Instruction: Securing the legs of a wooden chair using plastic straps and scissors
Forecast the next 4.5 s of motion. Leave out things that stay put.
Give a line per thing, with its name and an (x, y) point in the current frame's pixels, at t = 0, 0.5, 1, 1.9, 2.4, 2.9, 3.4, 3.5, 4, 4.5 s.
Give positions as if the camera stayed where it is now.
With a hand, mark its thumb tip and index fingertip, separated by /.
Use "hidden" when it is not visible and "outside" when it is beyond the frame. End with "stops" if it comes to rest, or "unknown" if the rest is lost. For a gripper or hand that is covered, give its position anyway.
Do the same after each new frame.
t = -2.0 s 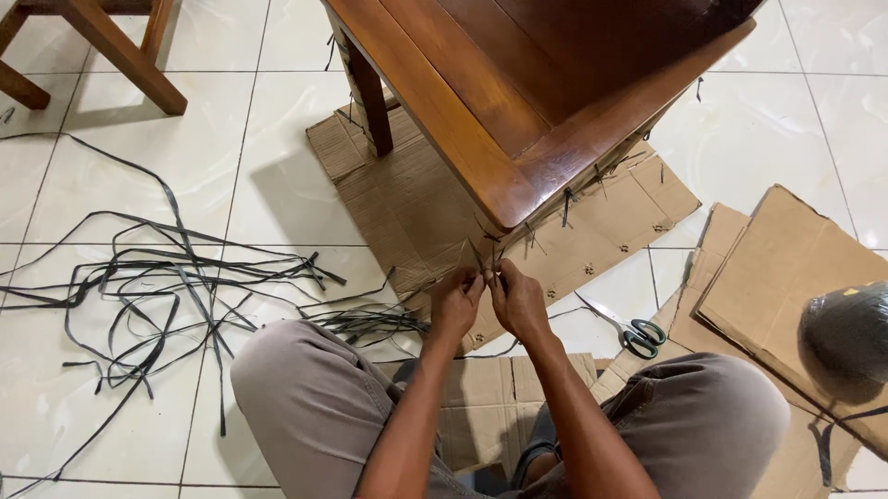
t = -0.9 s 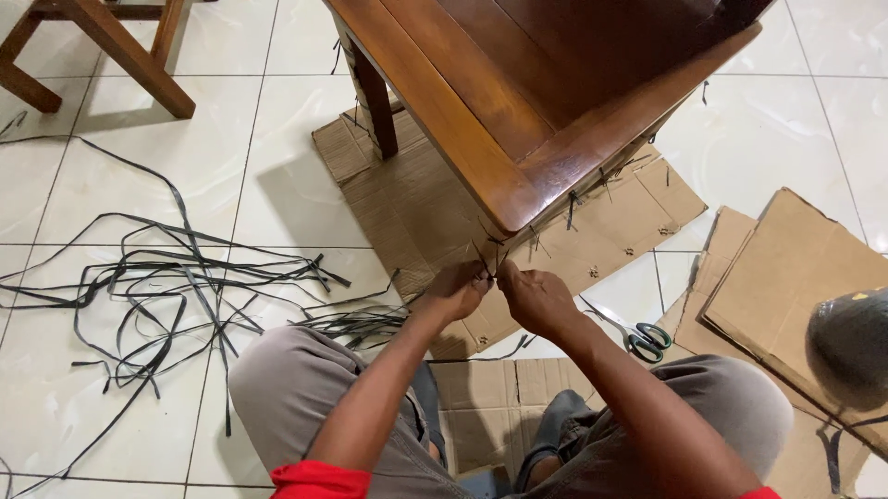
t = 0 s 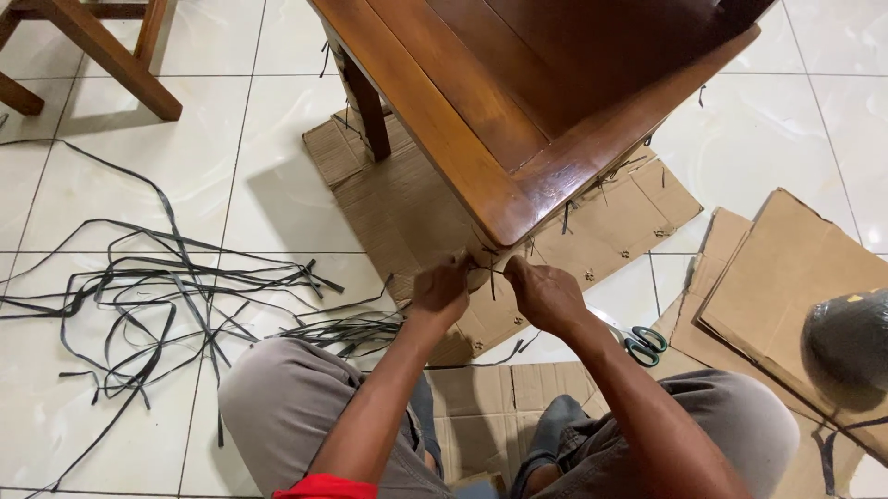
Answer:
left hand: (464, 277)/(468, 260) (476, 290)/(485, 273) (469, 276)/(480, 265) (474, 282)/(480, 277) (498, 286)/(494, 285) (493, 292)/(487, 292) (489, 295)/(491, 287) (488, 297)/(493, 291) (480, 291)/(483, 284) (482, 295)/(485, 291)
right hand: (514, 277)/(516, 277) (513, 281)/(503, 269) (508, 277)/(507, 282) (515, 276)/(513, 272) (496, 293)/(491, 292) (506, 289)/(500, 286) (490, 278)/(498, 284) (491, 278)/(500, 284) (489, 278)/(499, 287) (496, 283)/(499, 287)

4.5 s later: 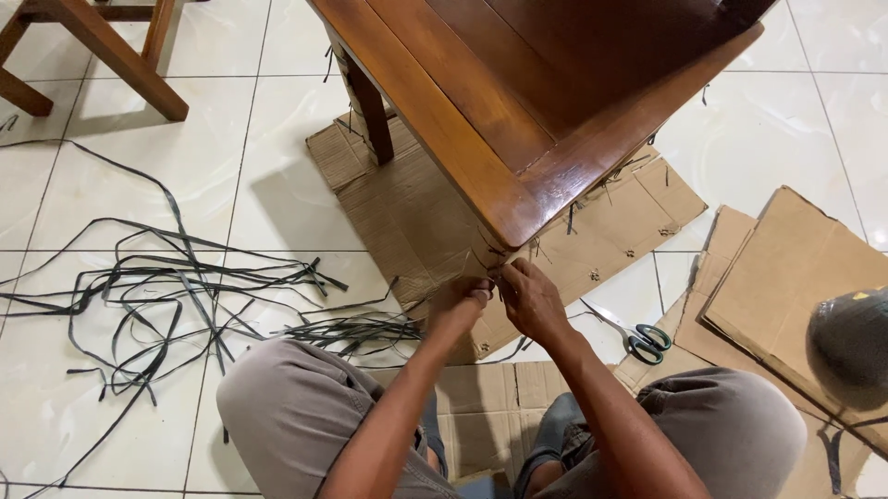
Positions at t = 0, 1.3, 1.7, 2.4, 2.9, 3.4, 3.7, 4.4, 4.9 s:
left hand: (486, 295)/(489, 292) (487, 273)/(487, 280) (484, 276)/(488, 289) (483, 277)/(490, 290) (490, 275)/(490, 290) stops

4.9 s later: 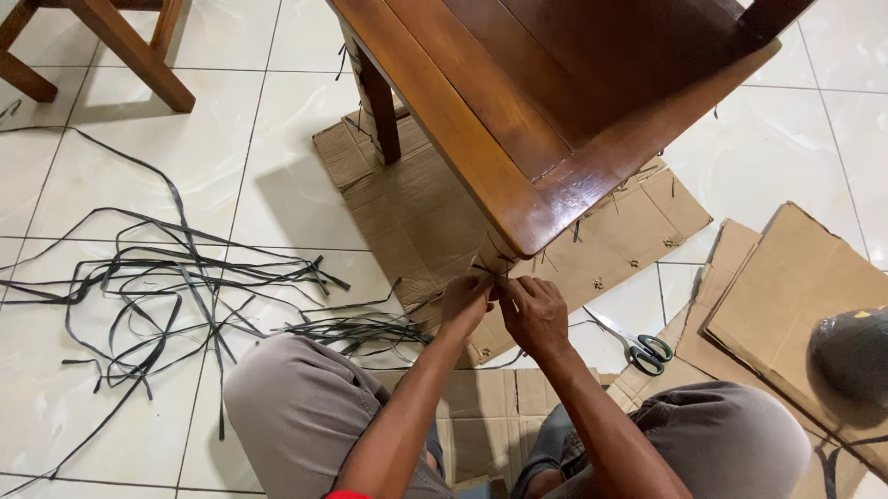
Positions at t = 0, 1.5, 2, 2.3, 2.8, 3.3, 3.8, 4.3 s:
left hand: (496, 281)/(495, 294) (495, 289)/(496, 287) (492, 288)/(486, 293) (492, 282)/(483, 288) (499, 269)/(483, 273) (498, 274)/(488, 275) (497, 283)/(498, 292) (477, 308)/(475, 302)
right hand: (505, 291)/(506, 296) (506, 291)/(510, 289) (501, 286)/(509, 290) (510, 285)/(513, 284) (514, 289)/(517, 285) (504, 294)/(511, 305) (504, 297)/(510, 304) (500, 325)/(502, 328)

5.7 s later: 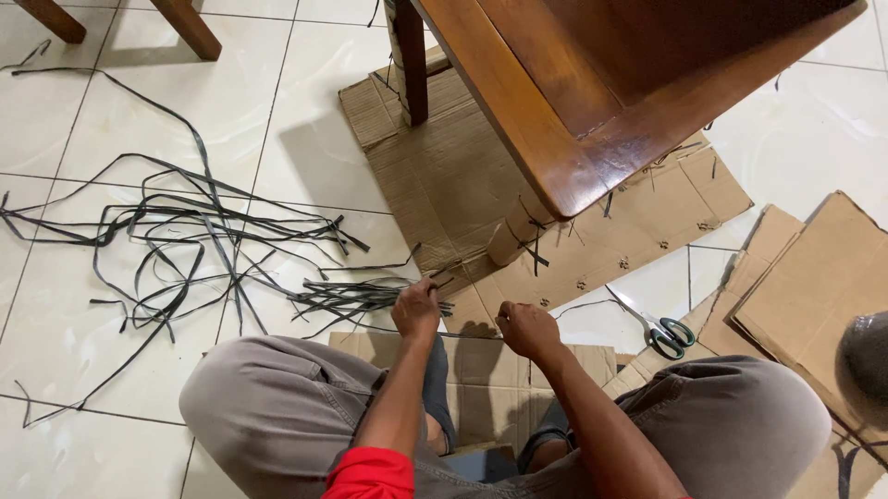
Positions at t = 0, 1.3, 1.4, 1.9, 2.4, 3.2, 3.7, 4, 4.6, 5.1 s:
short black plastic strap: (438, 283) (468, 266) (466, 265) (477, 261) (584, 281) (507, 271) (503, 264) (504, 267) (502, 283) (505, 292)
left hand: (431, 293)/(436, 289) (470, 241)/(457, 241) (458, 231)/(440, 234) (435, 232)/(435, 235) (478, 240)/(474, 234) (509, 224)/(512, 246) (491, 246)/(495, 243) (482, 267)/(481, 265) (487, 277)/(487, 276) (509, 279)/(501, 282)
right hand: (503, 321)/(506, 323) (469, 290)/(471, 290) (474, 287)/(475, 292) (511, 284)/(513, 291) (587, 293)/(584, 295) (524, 271)/(537, 263) (534, 277)/(534, 273) (535, 279)/(532, 282) (519, 290)/(519, 293) (513, 298)/(514, 302)

